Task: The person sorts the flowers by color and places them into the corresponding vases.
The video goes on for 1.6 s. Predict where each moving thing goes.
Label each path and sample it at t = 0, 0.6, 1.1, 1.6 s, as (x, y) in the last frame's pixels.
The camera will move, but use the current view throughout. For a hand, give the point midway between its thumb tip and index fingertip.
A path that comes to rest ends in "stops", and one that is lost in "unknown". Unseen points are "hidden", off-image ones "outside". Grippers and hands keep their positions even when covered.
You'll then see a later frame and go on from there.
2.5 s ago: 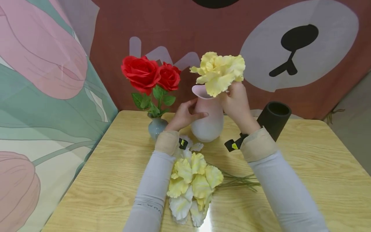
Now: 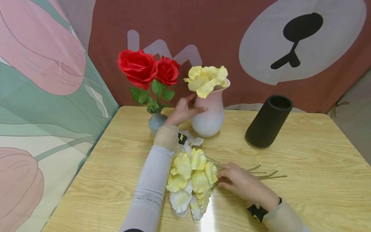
yellow artificial flower: (202, 174) (203, 175) (209, 173) (219, 166)
right hand: (220, 185) (222, 181) (226, 174) (230, 167)

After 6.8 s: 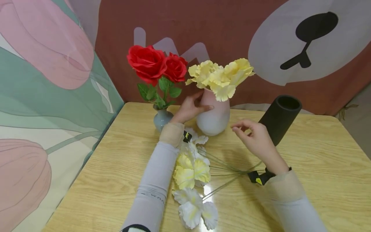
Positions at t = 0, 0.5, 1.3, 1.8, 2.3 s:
yellow artificial flower: (190, 170) (190, 170) (193, 168) (199, 157) (221, 131)

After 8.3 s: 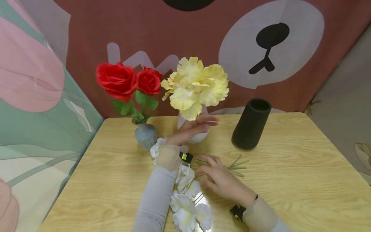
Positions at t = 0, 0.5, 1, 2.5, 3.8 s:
left hand: (214, 122) (232, 111) (244, 113) (253, 118) (253, 118)
right hand: (200, 177) (200, 159) (204, 165) (223, 167) (211, 159)

